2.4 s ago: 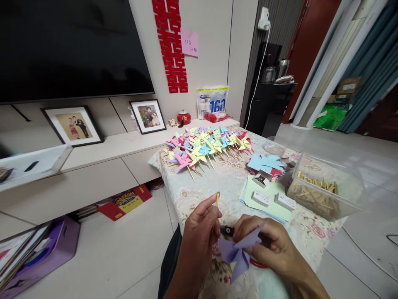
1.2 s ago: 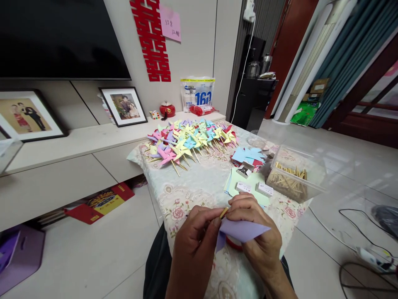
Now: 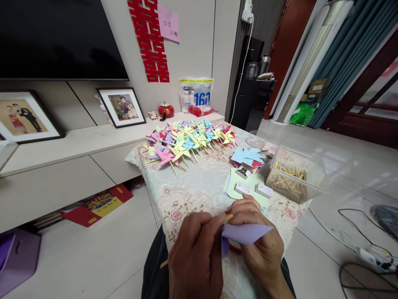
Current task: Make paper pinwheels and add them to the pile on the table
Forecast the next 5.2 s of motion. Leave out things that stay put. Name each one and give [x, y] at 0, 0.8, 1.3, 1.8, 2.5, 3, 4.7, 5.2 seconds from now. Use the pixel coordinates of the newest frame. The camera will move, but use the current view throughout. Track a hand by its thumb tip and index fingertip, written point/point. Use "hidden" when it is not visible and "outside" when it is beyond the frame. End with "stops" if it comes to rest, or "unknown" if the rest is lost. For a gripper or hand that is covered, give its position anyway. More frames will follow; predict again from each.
purple paper pinwheel: [240, 233] [240, 232] [244, 234] [220, 225] [212, 219] [214, 218] [199, 208] [199, 208]
wooden stick: [226, 218] [225, 222] [227, 226] hidden hidden hidden hidden [201, 230]
left hand: [211, 236]/[225, 217] [212, 235]/[224, 221] [217, 240]/[227, 225] [222, 245]/[222, 233] [215, 217]/[213, 232] [217, 219]/[213, 233] [201, 207]/[202, 228] unknown
right hand: [240, 222]/[231, 229] [237, 221]/[229, 219] [240, 222]/[231, 225] [227, 220]/[224, 222] [232, 217]/[225, 205] [231, 214]/[219, 211] [221, 220]/[218, 214] [212, 223]/[208, 210]

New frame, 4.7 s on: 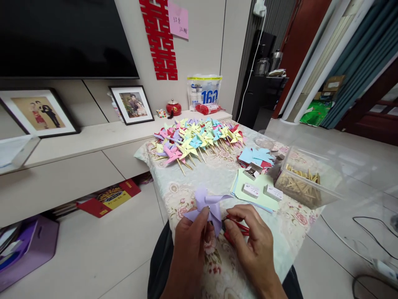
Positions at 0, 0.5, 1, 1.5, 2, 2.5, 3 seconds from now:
purple paper pinwheel: [208, 207] [207, 208] [203, 197] [211, 191] [207, 190] [234, 169] [231, 126]
wooden stick: hidden [209, 229] [207, 226] [213, 230] [211, 226] [235, 197] [234, 145]
right hand: [230, 221]/[227, 215] [221, 224]/[216, 210] [205, 247]/[209, 255] [207, 241]/[211, 247] [206, 242]/[209, 247] [235, 201]/[235, 211] [233, 151]/[234, 155]

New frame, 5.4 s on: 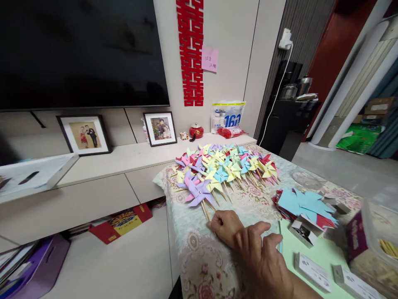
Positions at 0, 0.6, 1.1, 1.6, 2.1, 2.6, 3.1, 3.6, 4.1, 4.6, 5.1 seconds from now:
wooden stick: hidden [206, 214] [213, 218] stops
light blue paper square: [306, 203] [306, 203] [306, 203] [306, 203] [302, 203] [307, 197] [306, 180] [255, 217] [258, 219] [263, 221] [264, 217]

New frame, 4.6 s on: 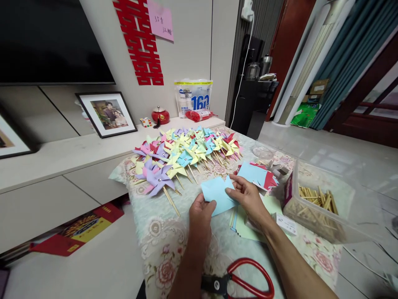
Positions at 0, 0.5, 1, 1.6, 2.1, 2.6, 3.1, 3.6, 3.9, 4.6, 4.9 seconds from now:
light blue paper square: [218, 194] [220, 191] [222, 197] [211, 204] [207, 218] [205, 214] stops
left hand: [219, 200]/[215, 191] [217, 197]/[214, 199] [217, 202]/[214, 198] [197, 212]/[201, 211] [195, 230]/[199, 232] [194, 228]/[194, 231] [193, 226]/[191, 237] [192, 232]/[192, 218] [194, 228]/[198, 209] [200, 225]/[201, 227] [195, 220]/[196, 218]
right hand: [225, 189]/[227, 176] [227, 186]/[228, 176] [225, 192]/[226, 178] [221, 208]/[214, 201] [225, 215]/[222, 222] [221, 212]/[223, 217] [220, 216]/[223, 220] [219, 219]/[226, 222] [221, 220]/[224, 221] [215, 221]/[215, 224] [215, 215]/[215, 218]

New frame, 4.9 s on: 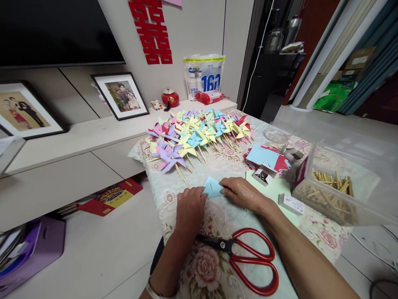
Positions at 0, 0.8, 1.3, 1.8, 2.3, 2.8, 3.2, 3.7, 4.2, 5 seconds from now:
light blue paper square: [212, 189] [211, 188] [208, 189] [206, 190] [206, 189] [206, 190] [213, 190] [212, 189] [211, 190] [213, 180]
left hand: [204, 194]/[205, 192] [202, 192]/[199, 189] [200, 202]/[204, 199] [194, 218]/[198, 202] [226, 222]/[210, 201] [221, 214]/[212, 196] [222, 213]/[216, 195] [225, 213]/[221, 194] [226, 215]/[221, 197] [211, 208]/[212, 192]
right hand: [223, 191]/[223, 193] [223, 189]/[221, 185] [215, 192]/[213, 195] [210, 195]/[213, 193] [212, 194]/[213, 193] [218, 194]/[214, 193] [231, 181]/[225, 177] [227, 183]/[223, 182] [224, 187]/[222, 183] [224, 171]/[220, 168]

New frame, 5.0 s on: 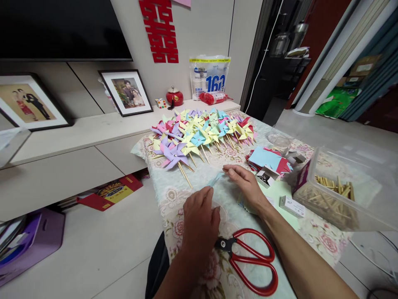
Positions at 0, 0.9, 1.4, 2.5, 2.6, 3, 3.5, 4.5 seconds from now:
light blue paper square: [216, 179] [226, 205] [223, 197] [222, 190] [222, 189] [219, 186] [214, 190] [210, 193]
left hand: [213, 206]/[214, 190] [224, 203]/[219, 202] [221, 201]/[217, 196] [217, 195]/[218, 198] [214, 194]/[216, 197] [211, 195]/[215, 195] [212, 202]/[217, 202] [215, 214]/[214, 198]
right hand: [228, 171]/[223, 168] [217, 189]/[224, 189] [219, 191]/[219, 187] [218, 190]/[212, 184] [220, 184]/[214, 180] [222, 175]/[215, 177] [217, 193]/[215, 178] [221, 196]/[213, 188]

